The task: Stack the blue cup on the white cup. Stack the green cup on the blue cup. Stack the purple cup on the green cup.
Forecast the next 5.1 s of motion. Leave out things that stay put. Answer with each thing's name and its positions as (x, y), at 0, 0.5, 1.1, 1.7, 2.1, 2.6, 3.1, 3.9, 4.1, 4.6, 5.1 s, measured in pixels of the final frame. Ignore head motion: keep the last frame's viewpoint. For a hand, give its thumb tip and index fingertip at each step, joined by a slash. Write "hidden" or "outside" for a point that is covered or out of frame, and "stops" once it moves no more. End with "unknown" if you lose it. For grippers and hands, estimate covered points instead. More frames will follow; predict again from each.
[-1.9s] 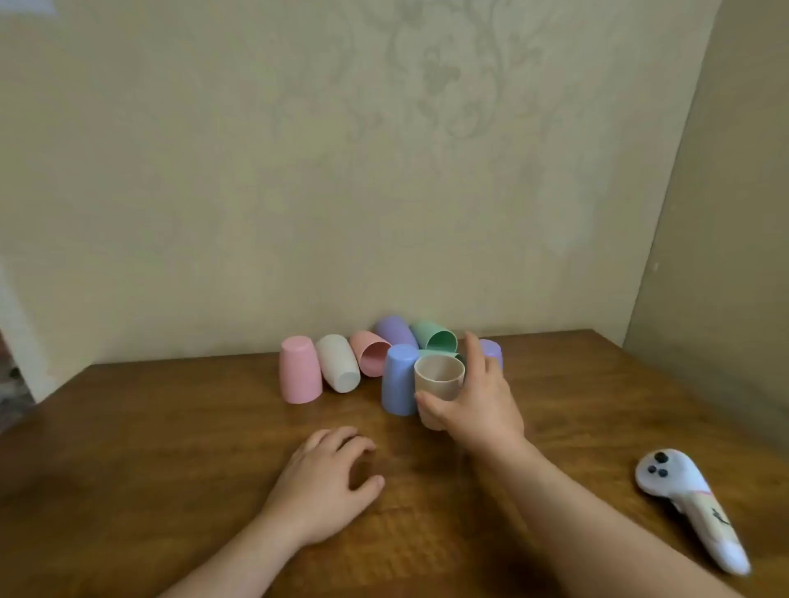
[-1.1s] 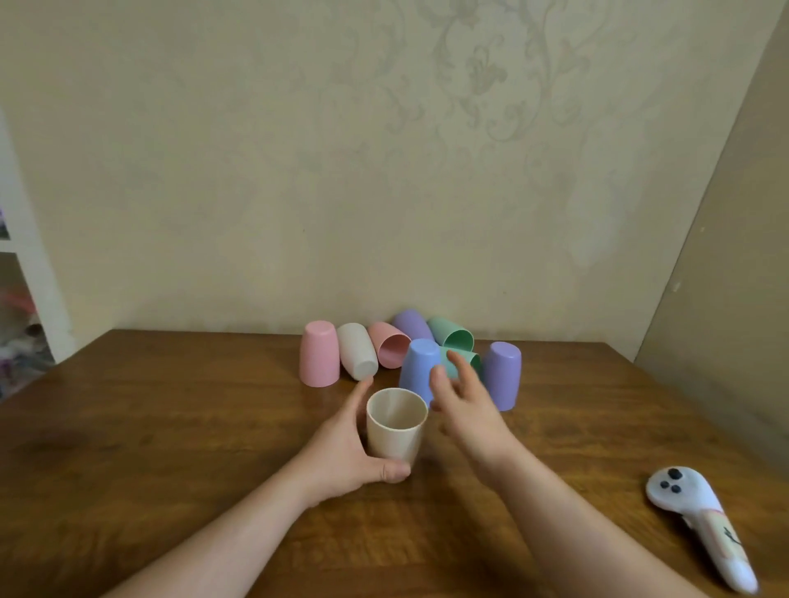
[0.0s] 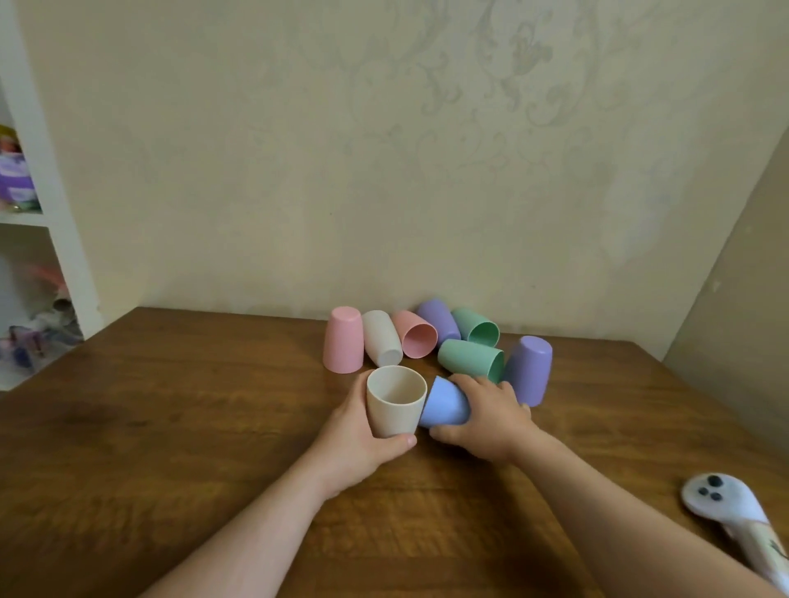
white cup: (396, 401) (397, 412) (399, 415) (394, 419) (398, 425) (436, 424) (444, 411) (440, 402) stops
blue cup: (445, 403) (413, 351) (404, 369) (399, 369) (400, 369) (431, 377) (445, 371) (444, 371) (443, 371) (449, 371) (448, 357)
green cup: (471, 360) (471, 360) (471, 360) (477, 384) (480, 384) (455, 315) (456, 330) (454, 332) (453, 332) (459, 340) (460, 334)
purple cup: (529, 369) (529, 369) (529, 369) (529, 369) (529, 369) (529, 369) (529, 369) (513, 398) (536, 368) (481, 269) (457, 298)
left hand: (414, 438)/(391, 374) (425, 438)/(395, 370) (422, 438)/(396, 377) (421, 425)/(369, 345) (427, 398)/(402, 357) (461, 380)/(424, 345) (471, 378)/(431, 354) (470, 410)/(434, 365) (470, 411)/(436, 371) (479, 420)/(444, 376) (476, 425)/(442, 381)
right hand: (429, 428)/(446, 381) (393, 361)/(421, 313) (461, 331)/(454, 321) (460, 390)/(495, 339) (455, 370)/(482, 350) (408, 321)/(448, 276) (491, 295)/(489, 281) (494, 416)/(525, 383) (521, 352)/(531, 359) (460, 275)/(487, 249) (427, 365)/(451, 321)

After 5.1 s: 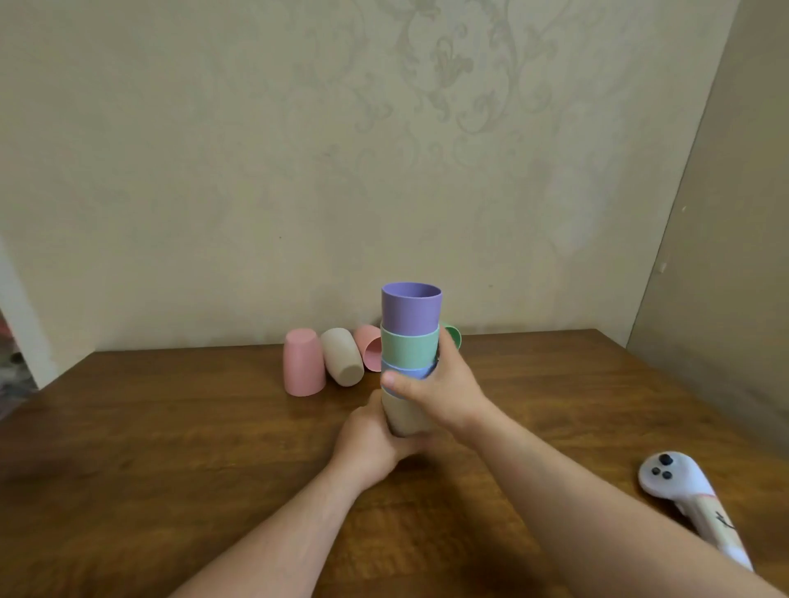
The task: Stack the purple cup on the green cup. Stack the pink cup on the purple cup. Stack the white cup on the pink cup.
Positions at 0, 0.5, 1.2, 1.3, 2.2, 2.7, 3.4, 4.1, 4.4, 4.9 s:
white cup: (406, 415) (435, 392) (436, 396) (455, 402) (440, 419) (439, 404) stops
blue cup: (407, 372) (436, 364) (437, 366) (456, 369) (440, 389) (440, 377) stops
green cup: (409, 349) (438, 333) (440, 336) (459, 336) (443, 356) (442, 348) stops
purple cup: (411, 309) (439, 295) (442, 297) (463, 296) (454, 326) (446, 314) stops
pink cup: (303, 361) (322, 365) (312, 377) (337, 378) (449, 268) (445, 273) (448, 271) (447, 270) (448, 271) (452, 281)
white cup: (343, 356) (343, 356) (343, 356) (343, 356) (343, 356) (343, 356) (340, 360) (335, 360) (341, 264) (455, 227)
left hand: (444, 439)/(410, 396) (326, 361)/(336, 336) (325, 409)/(295, 366) (354, 415)/(314, 383) (480, 303)/(447, 265) (373, 316)/(368, 302) (353, 345)/(314, 346) (356, 368)/(321, 337) (366, 259)/(320, 242) (474, 255)/(432, 196)
right hand: (384, 383)/(409, 334) (408, 398)/(440, 363) (411, 401)/(444, 367) (425, 408)/(459, 372) (411, 429)/(446, 383) (413, 412)/(448, 382) (413, 407)/(446, 373) stops

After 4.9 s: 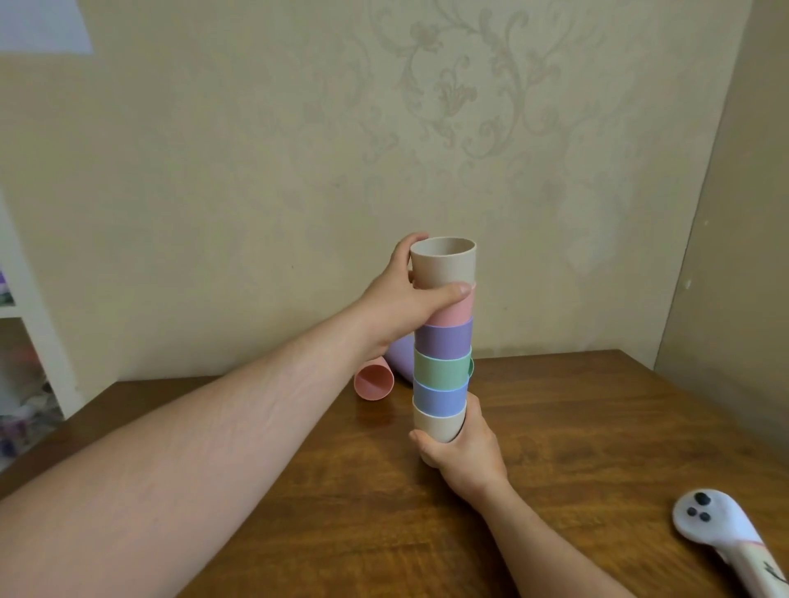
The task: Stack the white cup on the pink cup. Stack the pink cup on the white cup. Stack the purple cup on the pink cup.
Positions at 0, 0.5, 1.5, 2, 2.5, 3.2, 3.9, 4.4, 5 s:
white cup: (438, 428) (438, 427) (437, 426) (438, 427) (439, 426) (437, 428) (293, 428) (301, 433) (329, 451)
blue cup: (439, 401) (440, 399) (439, 399) (439, 400) (439, 399) (438, 400) (287, 386) (295, 390) (326, 410)
green cup: (441, 372) (441, 372) (441, 371) (441, 372) (440, 371) (441, 372) (282, 361) (291, 367) (323, 380)
purple cup: (443, 340) (442, 340) (443, 339) (444, 340) (441, 340) (441, 338) (281, 332) (291, 338) (323, 347)
pink cup: (449, 309) (443, 306) (444, 306) (445, 306) (442, 308) (441, 306) (273, 300) (285, 306) (314, 311)
white cup: (444, 264) (444, 265) (442, 265) (442, 264) (446, 271) (440, 268) (258, 266) (273, 270) (294, 267)
pink cup: (374, 377) (374, 377) (356, 378) (350, 268) (432, 197) (440, 226) (256, 227) (275, 229) (309, 233)
purple cup: (401, 358) (401, 358) (401, 358) (401, 358) (401, 358) (401, 358) (308, 367) (337, 395) (404, 424)
left hand: (467, 286)/(426, 230) (365, 369)/(366, 323) (377, 396)/(346, 351) (371, 261)/(342, 254) (460, 196)/(424, 177) (459, 338)/(422, 273) (317, 395)/(281, 356) (328, 399)/(287, 358) (337, 334)/(261, 280)
right hand: (410, 435)/(446, 395) (410, 435)/(446, 392) (411, 436)/(445, 396) (411, 435)/(445, 395) (411, 435)/(446, 394) (408, 431)/(445, 392) (341, 371)/(350, 337) (377, 423)/(381, 358) (411, 442)/(447, 379)

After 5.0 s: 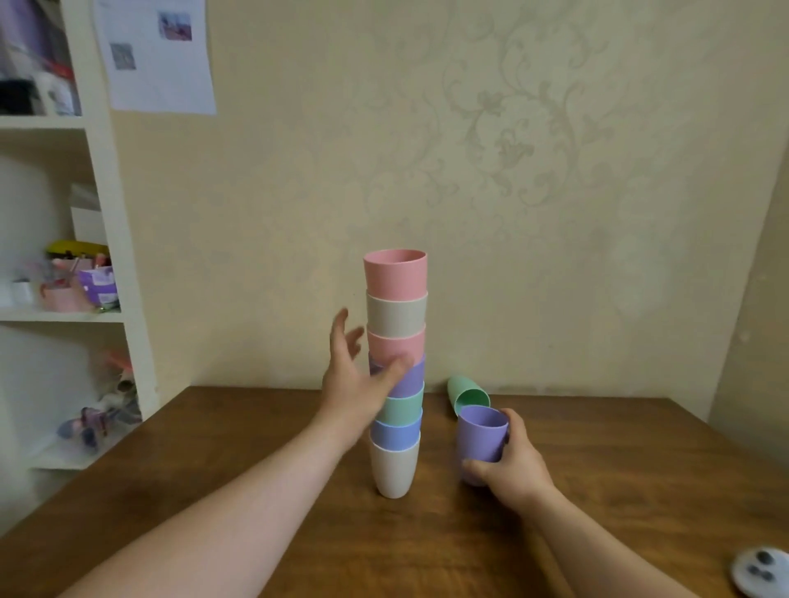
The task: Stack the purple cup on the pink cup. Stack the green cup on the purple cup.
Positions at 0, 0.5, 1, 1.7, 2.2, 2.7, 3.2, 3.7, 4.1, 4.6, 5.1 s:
white cup: (394, 470) (394, 470) (394, 470) (404, 444) (413, 428) (416, 442) (428, 477) (427, 478) (425, 470) (437, 416) (435, 400)
blue cup: (396, 434) (396, 434) (396, 434) (415, 415) (423, 401) (427, 413) (440, 442) (439, 444) (427, 436) (438, 394) (438, 377)
green cup: (399, 408) (399, 408) (399, 408) (404, 381) (411, 371) (415, 381) (429, 405) (429, 405) (427, 409) (439, 372) (438, 357)
purple cup: (402, 379) (402, 379) (402, 379) (402, 360) (411, 351) (414, 359) (427, 380) (429, 381) (423, 381) (441, 347) (439, 334)
pink cup: (396, 346) (396, 346) (396, 346) (403, 334) (411, 327) (414, 333) (428, 350) (429, 350) (430, 350) (441, 323) (439, 312)
white cup: (397, 316) (397, 316) (397, 316) (404, 303) (413, 296) (416, 303) (431, 316) (430, 317) (431, 317) (443, 295) (440, 287)
pink cup: (396, 274) (396, 274) (396, 274) (404, 272) (412, 268) (413, 273) (430, 282) (431, 282) (431, 280) (442, 265) (440, 259)
purple cup: (481, 443) (486, 322) (389, 221) (407, 234) (414, 233) (417, 235) (433, 238) (433, 241) (433, 241) (446, 234) (443, 231)
green cup: (467, 396) (467, 396) (467, 396) (467, 396) (460, 388) (496, 427) (521, 289) (439, 178) (433, 199) (446, 200) (443, 200)
left hand: (412, 359)/(345, 307) (419, 287)/(389, 270) (421, 294)/(402, 268) (432, 382)/(395, 351) (438, 382)/(407, 351) (443, 390)/(408, 355) (461, 413)/(419, 370) (463, 418)/(422, 370) (449, 503)/(419, 446) (448, 453)/(432, 417) (450, 428)/(424, 401)
right hand: (463, 467)/(498, 411) (465, 331)/(518, 292) (376, 249)/(404, 193) (441, 254)/(455, 244) (451, 422)/(449, 392) (484, 430)/(496, 378) (503, 257)/(528, 252) (409, 181)/(444, 168) (419, 380)/(433, 333) (426, 428)/(439, 398) (425, 404)/(440, 384)

